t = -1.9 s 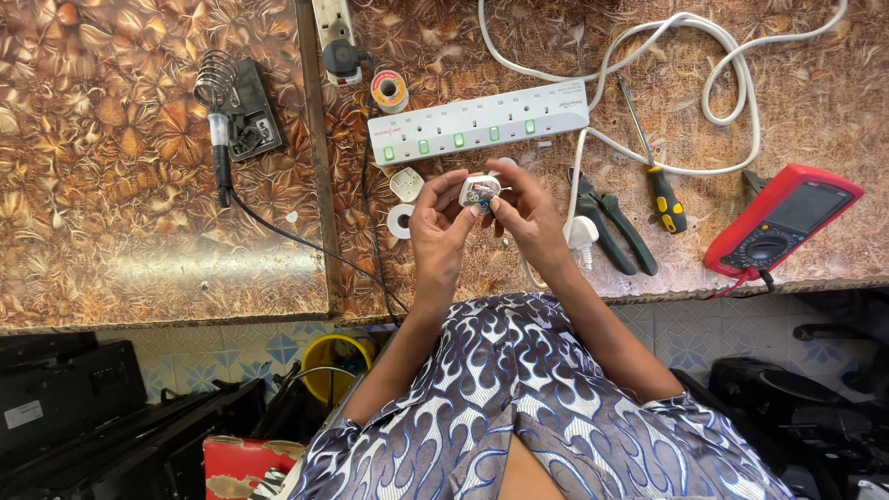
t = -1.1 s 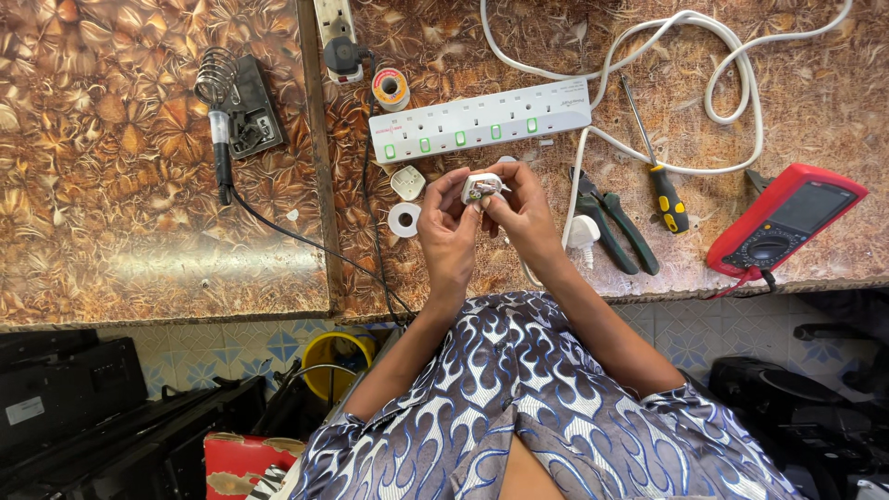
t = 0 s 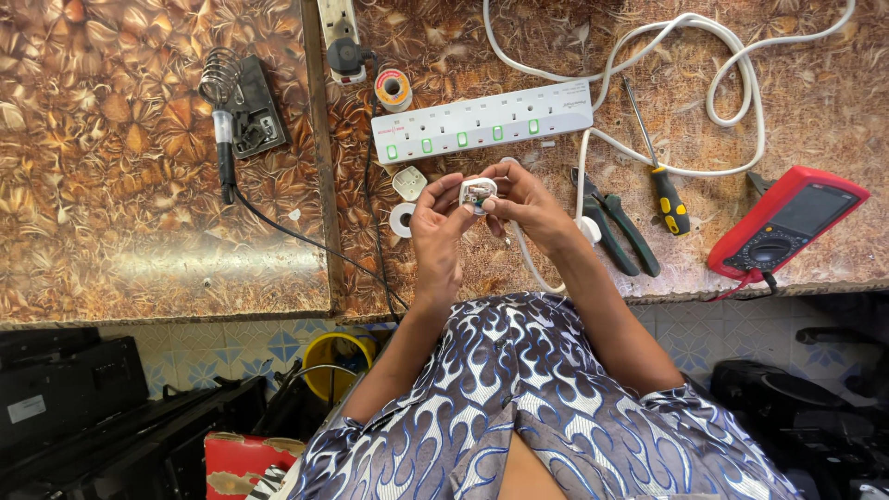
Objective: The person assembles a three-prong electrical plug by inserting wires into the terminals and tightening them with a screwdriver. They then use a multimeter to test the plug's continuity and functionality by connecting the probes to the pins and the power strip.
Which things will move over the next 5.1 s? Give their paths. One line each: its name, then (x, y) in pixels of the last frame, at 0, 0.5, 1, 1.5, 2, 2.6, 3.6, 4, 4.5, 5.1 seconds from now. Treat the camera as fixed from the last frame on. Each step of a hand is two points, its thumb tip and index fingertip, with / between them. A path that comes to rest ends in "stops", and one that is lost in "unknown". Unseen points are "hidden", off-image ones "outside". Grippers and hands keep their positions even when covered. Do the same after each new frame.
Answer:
open white three-pin plug: (478, 194) (476, 194) (467, 192) (467, 194) (472, 196) (478, 208) (487, 211) (488, 210) (481, 212) (474, 224)
white power cable: (583, 146) (586, 147) (596, 149) (623, 146) (612, 144) (604, 141) (603, 150) stops
left hand: (473, 206)/(457, 177) (479, 202)/(457, 174) (476, 195)/(458, 170) (476, 193)/(458, 172) (481, 196)/(465, 174) (486, 209)/(481, 186) (499, 214)/(483, 189) (497, 216)/(485, 188) (496, 224)/(480, 188) (490, 234)/(478, 184)
right hand: (484, 207)/(482, 176) (489, 205)/(484, 181) (490, 196)/(482, 199) (481, 216)/(483, 199) (491, 208)/(492, 200) (501, 219)/(491, 202) (503, 221)/(497, 196) (501, 217)/(500, 197) (504, 211)/(493, 199) (505, 225)/(487, 230)

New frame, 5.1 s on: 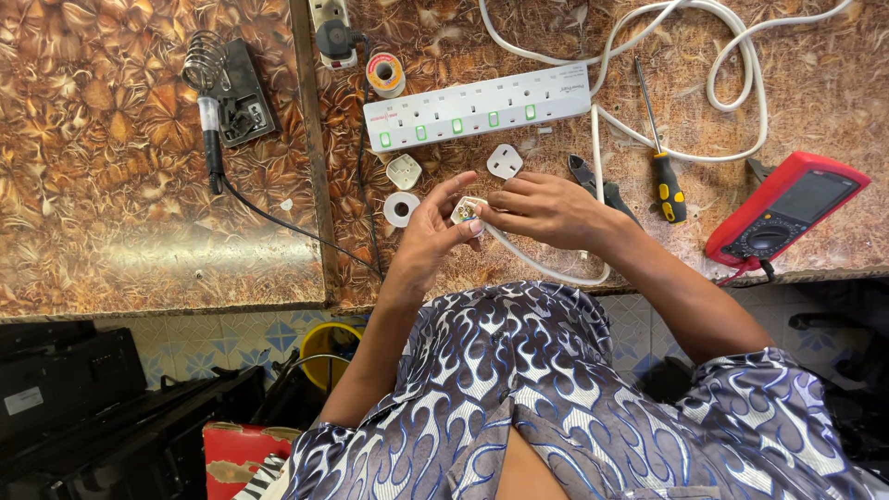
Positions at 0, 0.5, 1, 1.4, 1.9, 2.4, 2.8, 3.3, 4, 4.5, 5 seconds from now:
open white three-pin plug: (468, 212) (468, 209) (468, 214) (467, 218) (468, 225) (459, 235) (474, 282) (474, 294) (478, 239) (486, 236) (491, 240)
white power cable: (596, 136) (592, 135) (589, 136) (587, 136) (580, 144) (586, 149) (569, 177) (530, 137) (512, 99) (512, 84) (514, 88)
left hand: (484, 223)/(473, 171) (482, 220)/(474, 173) (482, 220)/(472, 177) (473, 225)/(475, 185) (476, 235)/(479, 211) (460, 237)/(461, 229) (475, 289)/(476, 281) (480, 287)/(479, 292) (468, 226)/(469, 236) (474, 224)/(477, 228) (482, 224)/(481, 232)
right hand: (500, 213)/(482, 219) (493, 220)/(474, 211) (491, 216)/(478, 219) (491, 217)/(478, 215) (487, 222)/(478, 218) (551, 206)/(534, 213) (556, 188)/(559, 160) (495, 210)/(494, 198) (507, 193)/(501, 190) (494, 230)/(497, 222) (498, 234)/(498, 225)

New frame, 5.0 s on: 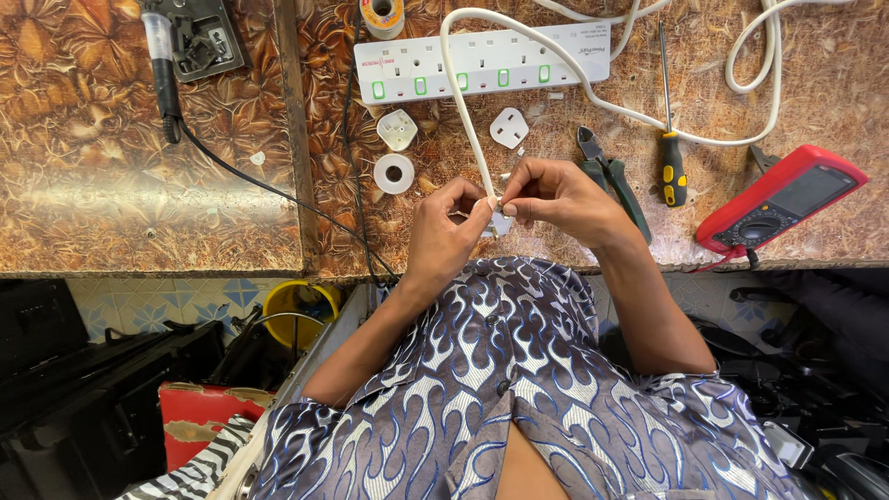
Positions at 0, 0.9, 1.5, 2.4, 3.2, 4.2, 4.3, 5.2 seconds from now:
open white three-pin plug: (497, 217) (483, 189) (500, 222) (499, 259) (495, 270) (482, 295) (482, 295) (475, 293)
white power cable: (545, 42) outside (717, 114) (647, 209) (643, 201) (628, 223) (628, 222) (644, 214)
left hand: (492, 200)/(488, 207) (483, 190)/(488, 182) (492, 219)/(500, 198) (498, 254)/(497, 255) (487, 263)/(489, 263) (477, 291)/(480, 289) (479, 291)/(480, 289) (475, 318)/(481, 277)
right hand: (505, 210)/(505, 199) (491, 193)/(501, 180) (521, 222)/(520, 210) (516, 270)/(515, 277) (508, 280)/(507, 271) (490, 299)/(485, 292) (489, 302)/(484, 294) (493, 290)/(480, 280)

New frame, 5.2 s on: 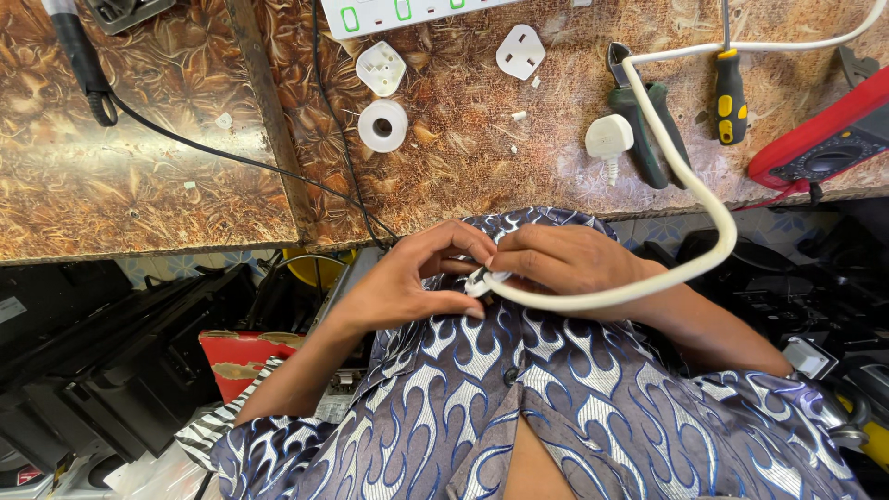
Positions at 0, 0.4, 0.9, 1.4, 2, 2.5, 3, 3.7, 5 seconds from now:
open white three-pin plug: (482, 282) (479, 255) (481, 255) (480, 257) (484, 251) (487, 251) (492, 256) (496, 255) (502, 217)
white power cable: (692, 183) (725, 146) (693, 189) (665, 199) (668, 204) (662, 203) (658, 205) (659, 205) outside
left hand: (483, 311)/(489, 260) (493, 265)/(491, 235) (493, 265)/(485, 237) (489, 264)/(493, 237) (494, 258)/(500, 229) (498, 261)/(500, 234) (501, 262)/(509, 243) (503, 264)/(514, 239) (516, 225)/(498, 199)
right hand: (503, 279)/(487, 267) (496, 249)/(492, 239) (504, 259)/(502, 245) (510, 254)/(504, 253) (513, 249)/(509, 242) (517, 252)/(516, 251) (521, 252)/(515, 256) (522, 255)/(515, 254) (511, 195)/(504, 190)

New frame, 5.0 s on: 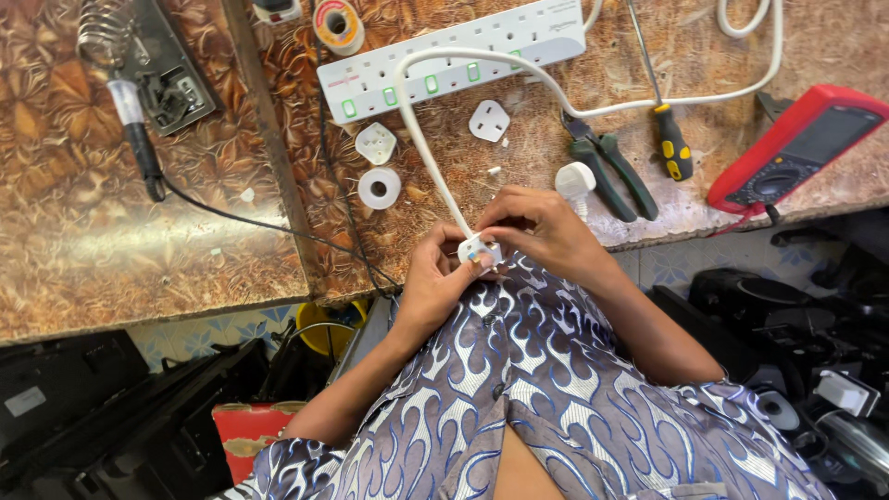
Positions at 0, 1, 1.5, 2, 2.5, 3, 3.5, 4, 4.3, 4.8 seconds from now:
open white three-pin plug: (479, 251) (453, 155) (455, 152) (447, 143) (440, 138) (440, 135) (435, 135) (428, 130) (428, 130) (385, 148)
white power cable: (514, 60) outside outside outside outside outside outside outside outside outside
black and yellow screwdriver: (664, 115) (778, 214) (635, 217) (602, 222) (600, 211) (600, 206) (596, 206) (597, 204) (598, 206) (577, 217)
left hand: (492, 258)/(477, 238) (468, 159)/(451, 151) (473, 160)/(456, 143) (477, 158)/(449, 131) (464, 153)/(443, 128) (459, 145)/(443, 126) (452, 148)/(440, 126) (447, 143)/(431, 123) (451, 143)/(432, 118) (403, 139)/(380, 106)
right hand: (482, 230)/(476, 226) (822, 289)/(887, 269) (701, 262)/(758, 252) (652, 285)/(684, 261) (663, 281)/(685, 269) (667, 262)/(679, 228) (659, 262)/(675, 225) (640, 274)/(692, 221) (661, 258)/(681, 231) (603, 262)/(628, 225)

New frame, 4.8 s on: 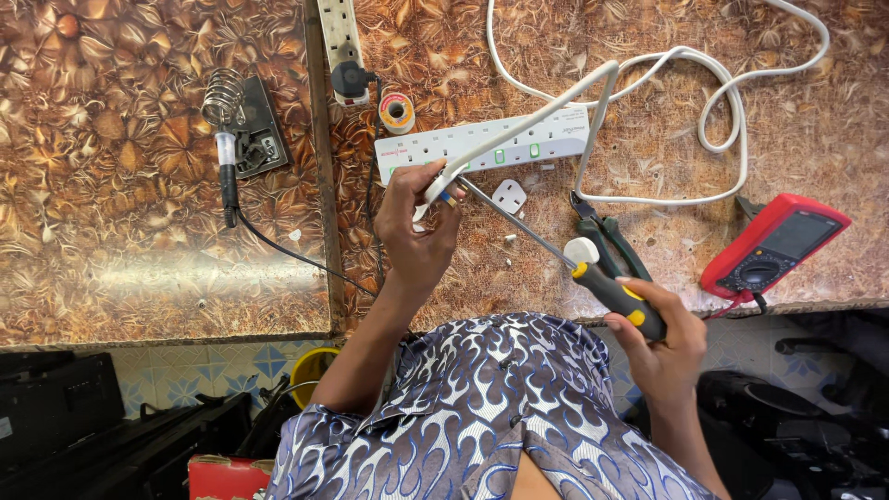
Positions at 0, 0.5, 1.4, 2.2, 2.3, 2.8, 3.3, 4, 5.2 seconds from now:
open white three-pin plug: (436, 196) (476, 207) (470, 197) (472, 196) (473, 197) (471, 197) (471, 197) (460, 188) (469, 186)
white power cable: (613, 67) (690, 130) (680, 109) (688, 117) (680, 103) (682, 106) (668, 79) (630, 47) (676, 71)
black and yellow screwdriver: (585, 274) (586, 303) (576, 310) (566, 306) (569, 305) (570, 308) (571, 309) (560, 306) (555, 300)
left hand: (450, 191)/(438, 164) (484, 209)/(486, 182) (472, 200)/(476, 174) (477, 199)/(479, 175) (479, 200)/(480, 178) (474, 200)/(482, 174) (473, 206)/(479, 176) (463, 194)/(457, 170) (468, 192)/(473, 168)
right hand: (607, 313)/(629, 283) (575, 319)/(597, 290) (596, 315)/(568, 318) (559, 331)/(573, 309) (562, 325)/(579, 304) (570, 322)/(565, 312) (576, 315)/(565, 302) (555, 318)/(555, 296) (551, 314)/(559, 299)

